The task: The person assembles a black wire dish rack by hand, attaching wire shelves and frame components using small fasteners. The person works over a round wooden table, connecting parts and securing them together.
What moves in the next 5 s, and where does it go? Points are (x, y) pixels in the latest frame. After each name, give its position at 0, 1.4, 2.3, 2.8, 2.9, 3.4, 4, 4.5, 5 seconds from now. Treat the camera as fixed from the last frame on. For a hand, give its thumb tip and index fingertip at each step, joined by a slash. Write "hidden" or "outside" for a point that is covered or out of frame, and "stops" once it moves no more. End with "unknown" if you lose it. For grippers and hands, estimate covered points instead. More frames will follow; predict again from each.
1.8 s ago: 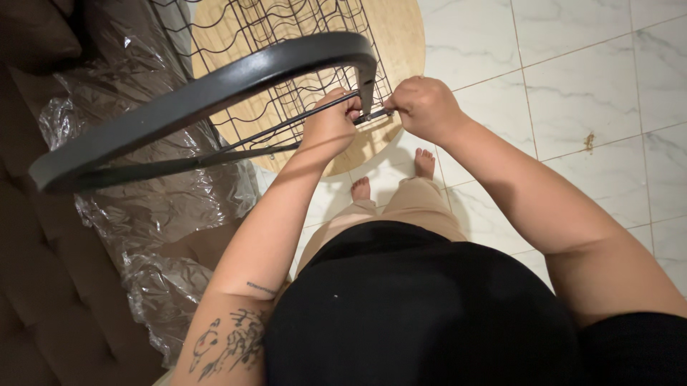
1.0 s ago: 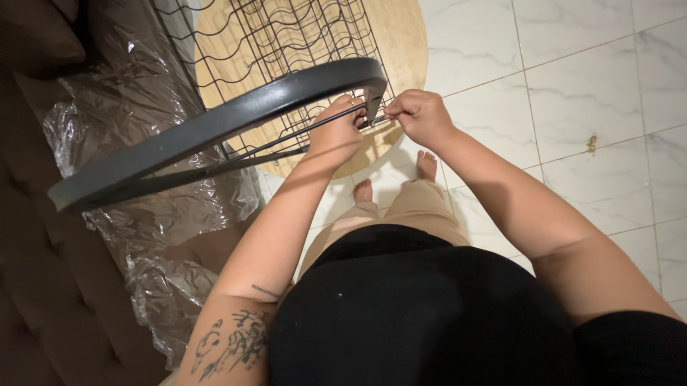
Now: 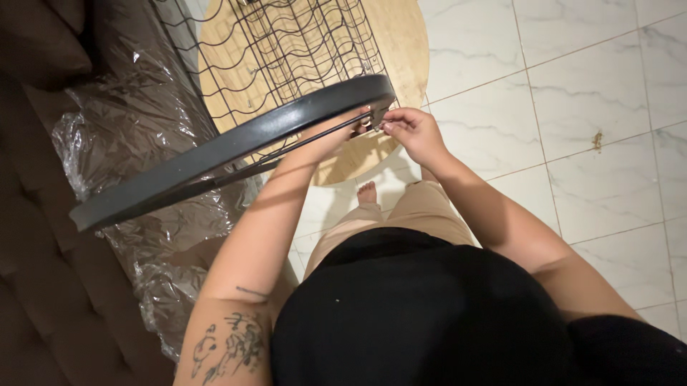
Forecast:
black U-shaped metal side frame: (236, 144) (234, 165) (229, 168) (225, 166) (227, 169) (220, 162) (228, 155) (237, 151) (247, 146)
left hand: (369, 105)/(371, 113) (372, 114)/(367, 138) (370, 117)/(366, 138) stops
right hand: (387, 125)/(385, 118) (400, 126)/(394, 127) (400, 124)/(390, 123) (391, 125)/(386, 124) (391, 126)/(385, 126) (382, 131)/(379, 131) (399, 128)/(391, 128) (401, 128)/(399, 124) (396, 122)/(396, 113)

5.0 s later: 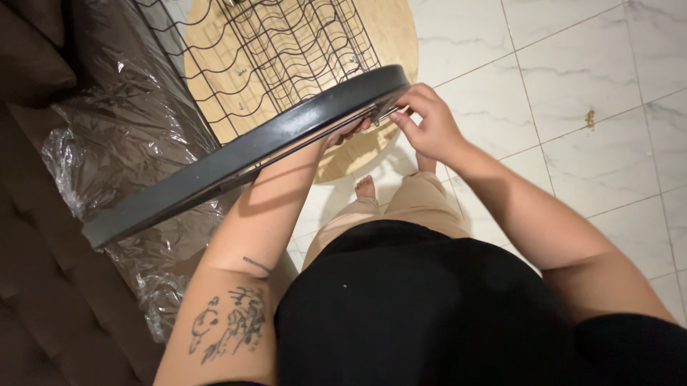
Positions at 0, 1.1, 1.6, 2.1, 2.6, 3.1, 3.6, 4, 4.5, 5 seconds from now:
black U-shaped metal side frame: (247, 149) (293, 102) (298, 96) (306, 93) (321, 99) (304, 80) (268, 65) (265, 49) (317, 115) (316, 107)
black wavy wire shelf: (268, 56) (277, 66) (272, 64) (268, 60) (254, 43) (254, 25) (285, 80) (290, 79) (285, 80) (286, 86)
left hand: (376, 95)/(364, 127) (370, 116)/(378, 108) (372, 120)/(375, 115) (373, 118)/(379, 105) (370, 121)/(381, 108) (385, 116)/(392, 100) (382, 118)/(388, 103) (377, 118)/(390, 100) (387, 124)/(388, 109) (381, 112)/(385, 103)
right hand: (395, 115)/(395, 105) (397, 105)/(396, 106) (393, 110)/(395, 110) (395, 110)/(396, 109) (388, 114)/(396, 106) (399, 111)/(396, 107) (405, 107)/(402, 108) (410, 106)/(406, 110) stops

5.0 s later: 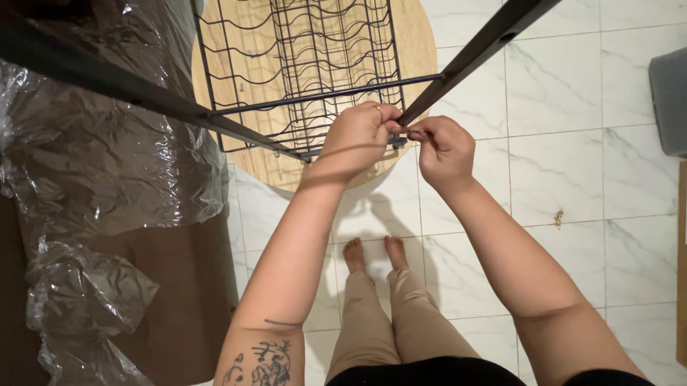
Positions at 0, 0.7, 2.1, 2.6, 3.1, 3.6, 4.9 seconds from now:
black U-shaped metal side frame: (324, 94) (325, 96) (335, 95) (321, 97) (315, 100) (312, 103) (323, 104)
left hand: (392, 122)/(399, 116) (393, 122)/(400, 116) (394, 122)/(407, 118) (392, 126)/(405, 119) (382, 130)/(406, 113) (383, 131)/(405, 115) (388, 164)/(393, 150)

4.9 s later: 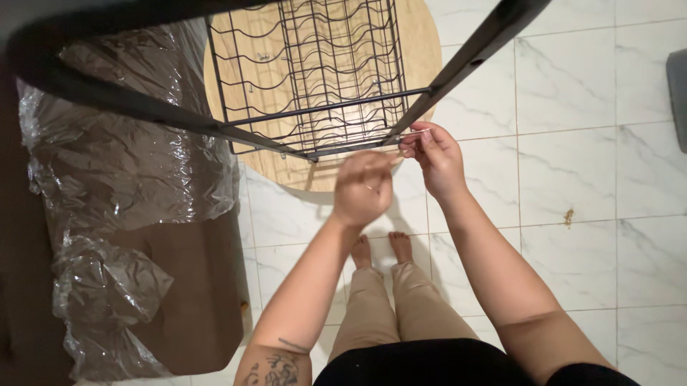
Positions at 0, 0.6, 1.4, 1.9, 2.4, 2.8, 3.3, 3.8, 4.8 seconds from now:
black U-shaped metal side frame: (327, 106) (319, 101) (323, 87) (325, 84) (328, 83) (327, 79) (321, 83) (334, 71) (349, 67)
black wavy wire shelf: (309, 62) (309, 62) (317, 85) (316, 83) (313, 82) (312, 81) (308, 80) (310, 82) (315, 84)
left hand: (389, 166)/(393, 152) (417, 154)/(423, 138) (425, 137)/(425, 126) (429, 139)/(428, 133) (428, 135)/(427, 131) (435, 136)/(429, 129) (435, 134)/(430, 127) (434, 136)/(429, 137) (416, 136)/(413, 124)
right hand: (426, 132)/(414, 127) (426, 138)/(420, 133) (400, 80)/(395, 74) (383, 90)/(387, 98) (381, 94)/(383, 104) (381, 95)/(383, 103) (388, 119)/(383, 105) (407, 125)/(407, 117) (407, 123)/(407, 117)

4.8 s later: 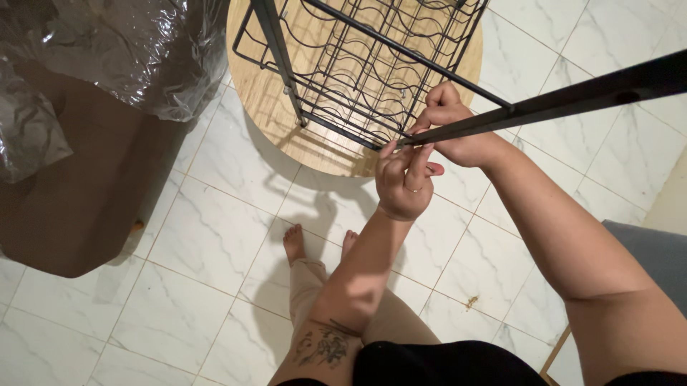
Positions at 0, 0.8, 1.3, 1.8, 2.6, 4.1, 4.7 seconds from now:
black U-shaped metal side frame: (403, 50) (406, 49) (398, 46) (395, 43) (391, 41) (327, 86) (329, 80)
black wavy wire shelf: (360, 45) (362, 48) (361, 43) (363, 43) (362, 46) (349, 47) (373, 39)
small silver wrench: hidden hidden hidden (392, 142) (386, 148) (440, 181) (390, 154)
left hand: (422, 156)/(430, 141) (411, 150)/(407, 142) (399, 136)/(395, 135) (374, 128)/(379, 130) (373, 130)/(378, 133) (429, 179)/(429, 183) (394, 160)/(384, 148)
right hand: (417, 140)/(420, 135) (413, 142)/(417, 136) (414, 142)/(420, 134) (415, 140)/(418, 136) (414, 139)/(417, 134) (399, 141)/(399, 138) (404, 140)/(407, 135)

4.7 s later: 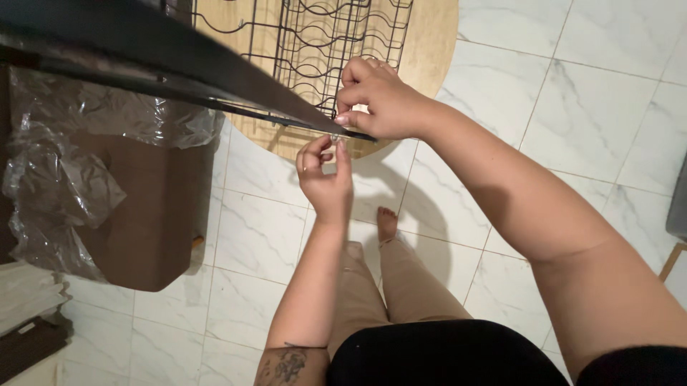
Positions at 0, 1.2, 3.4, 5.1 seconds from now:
black U-shaped metal side frame: (247, 91) (244, 149) hidden hidden
small silver screw: hidden (539, 158) (519, 209) hidden
right hand: (343, 124)/(346, 118) (386, 114)/(373, 94) (516, 208)/(518, 212) (476, 193)/(480, 196)

